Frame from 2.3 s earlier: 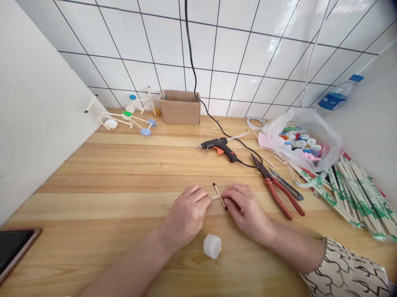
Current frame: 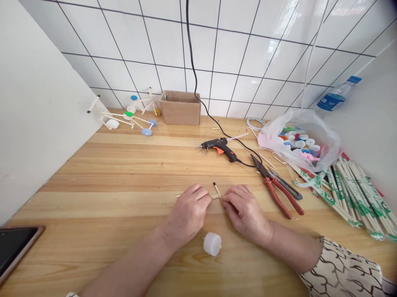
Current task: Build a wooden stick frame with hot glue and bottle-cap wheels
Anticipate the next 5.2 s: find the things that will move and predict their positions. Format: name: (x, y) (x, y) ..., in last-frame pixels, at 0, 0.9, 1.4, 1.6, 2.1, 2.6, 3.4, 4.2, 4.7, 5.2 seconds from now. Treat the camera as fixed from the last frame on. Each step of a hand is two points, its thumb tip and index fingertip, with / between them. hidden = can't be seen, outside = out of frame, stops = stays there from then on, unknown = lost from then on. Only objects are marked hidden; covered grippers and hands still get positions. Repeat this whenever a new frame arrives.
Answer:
wooden stick frame with black-tipped crossbar: (216, 196) (215, 194) (214, 197) (214, 197) (212, 193) (199, 178) (208, 186) (209, 192) stops
left hand: (206, 197)/(214, 207) (207, 197)/(213, 203) (205, 197)/(206, 200) (205, 198)/(206, 202) (203, 195)/(206, 198) (195, 183)/(199, 184) (208, 193)/(207, 194) (210, 197)/(211, 203) (211, 198)/(212, 204) (211, 199)/(212, 205)
right hand: (225, 200)/(222, 206) (227, 194)/(226, 202) (227, 194)/(226, 202) (227, 195)/(225, 202) (227, 191)/(226, 198) (229, 190)/(227, 196) (227, 189)/(223, 178) (219, 188)/(212, 190) stops

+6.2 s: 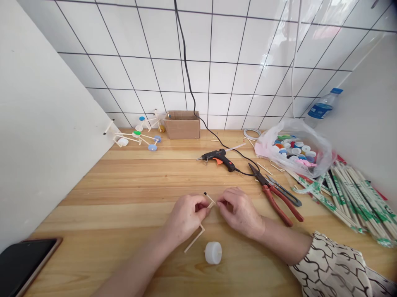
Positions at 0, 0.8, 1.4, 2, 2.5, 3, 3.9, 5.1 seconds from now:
right hand: (220, 202)/(219, 208) (221, 208)/(220, 213) (220, 207)/(221, 213) (226, 186)/(224, 190) (227, 196)/(225, 201) (220, 205)/(218, 210) stops

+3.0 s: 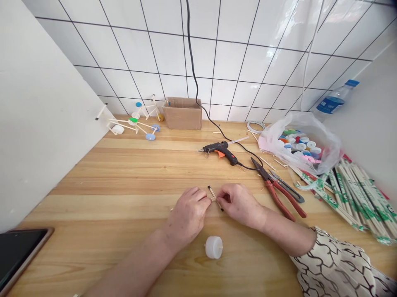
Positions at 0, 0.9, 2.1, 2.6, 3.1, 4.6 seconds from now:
black hot glue gun with orange trigger: (220, 149) (220, 149) (220, 149) (220, 149) (220, 149) (243, 137)
right hand: (221, 199)/(218, 204) (221, 200)/(220, 207) (222, 200)/(220, 207) (221, 201)/(219, 208) (224, 196)/(221, 203) (247, 146)/(250, 150)

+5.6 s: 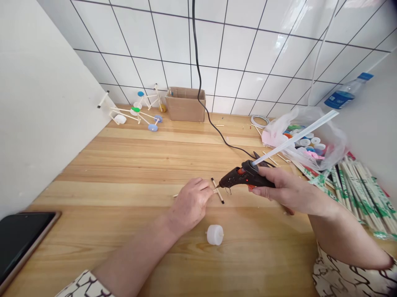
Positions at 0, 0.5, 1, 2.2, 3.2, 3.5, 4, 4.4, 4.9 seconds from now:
right hand: (253, 188)/(245, 185) (252, 189)/(245, 187) (252, 189)/(243, 185) (251, 190)/(241, 184) (252, 189)/(241, 184) (252, 189)/(242, 185) (251, 188)/(241, 184) (249, 188)/(240, 183) (249, 189)/(237, 181)

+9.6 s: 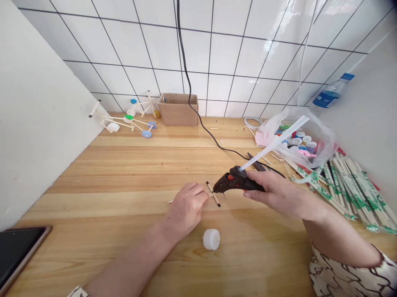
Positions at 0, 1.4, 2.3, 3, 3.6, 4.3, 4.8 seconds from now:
black hot glue gun with orange trigger: (237, 181) (236, 181) (240, 179) (228, 134) (205, 145) stops
right hand: (244, 192)/(236, 188) (245, 193)/(238, 189) (246, 191)/(237, 186) (228, 142)/(229, 146) (209, 146)/(210, 142) (219, 193)/(214, 197) (218, 194)/(213, 197)

